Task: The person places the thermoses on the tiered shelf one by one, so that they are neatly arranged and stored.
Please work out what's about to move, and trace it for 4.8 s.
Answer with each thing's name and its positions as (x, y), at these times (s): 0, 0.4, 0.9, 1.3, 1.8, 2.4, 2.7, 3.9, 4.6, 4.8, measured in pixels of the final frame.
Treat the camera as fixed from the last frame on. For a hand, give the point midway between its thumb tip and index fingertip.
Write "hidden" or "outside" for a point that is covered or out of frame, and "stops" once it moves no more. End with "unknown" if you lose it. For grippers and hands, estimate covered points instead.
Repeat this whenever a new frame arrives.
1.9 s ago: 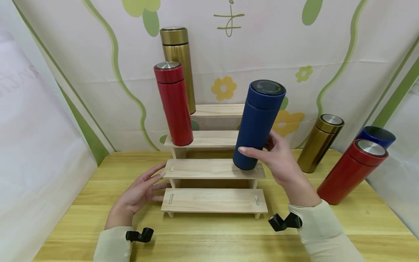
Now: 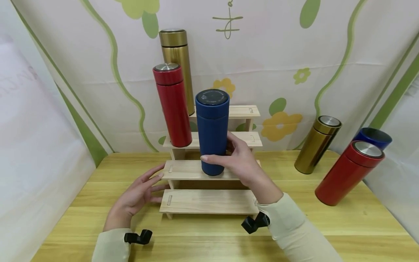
matte blue thermos with black lid: (213, 132) (203, 133) (192, 133) (180, 134) (173, 139) (169, 140) stops
right hand: (207, 143) (197, 143) (186, 143) (175, 144) (168, 148) (169, 150) (169, 151) (187, 154) (236, 151) (250, 145)

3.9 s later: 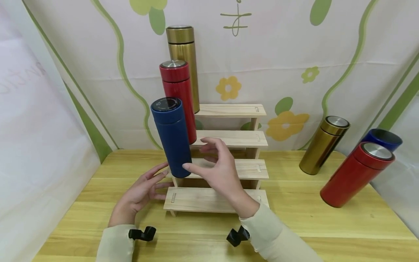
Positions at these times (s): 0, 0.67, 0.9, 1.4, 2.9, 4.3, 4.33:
right hand: (193, 152) (242, 150) (256, 145) (297, 136) (321, 149) (310, 153) (310, 153)

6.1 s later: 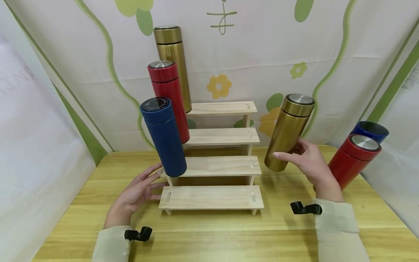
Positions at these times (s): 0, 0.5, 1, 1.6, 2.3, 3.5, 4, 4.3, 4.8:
gold thermos: (288, 133) (292, 127) (296, 123) (290, 113) (276, 105) (252, 74) (244, 66) (238, 68) (234, 67)
right hand: (281, 145) (283, 142) (283, 141) (277, 133) (263, 123) (241, 93) (235, 84) (232, 83) (229, 82)

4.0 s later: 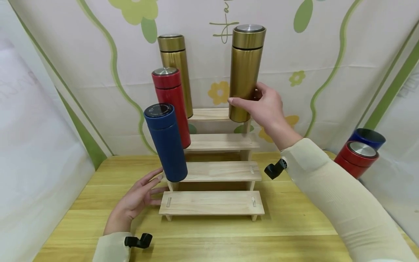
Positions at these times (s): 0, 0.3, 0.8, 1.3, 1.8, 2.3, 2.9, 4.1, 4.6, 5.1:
gold thermos: (245, 74) (240, 75) (236, 74) stops
right hand: (237, 91) (233, 90) (230, 89) (230, 89) (230, 90) (230, 92) (230, 93) (303, 138) (336, 145) (370, 148)

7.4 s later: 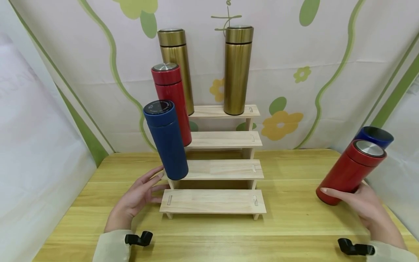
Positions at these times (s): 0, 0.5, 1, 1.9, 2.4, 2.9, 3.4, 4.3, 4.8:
red thermos: hidden hidden hidden (348, 167) (353, 160) (363, 154) (366, 152) (363, 145) (349, 137)

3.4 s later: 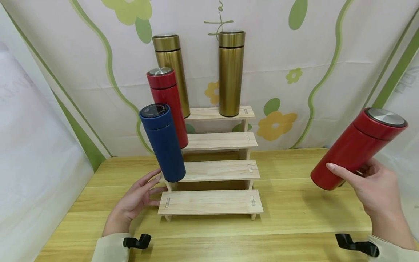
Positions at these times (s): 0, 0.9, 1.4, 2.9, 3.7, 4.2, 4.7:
red thermos: (356, 148) (352, 142) (340, 135) (279, 113) (267, 105) (259, 102) (248, 102)
right hand: (340, 162) (336, 156) (326, 147) (271, 126) (257, 118) (252, 113) (241, 113)

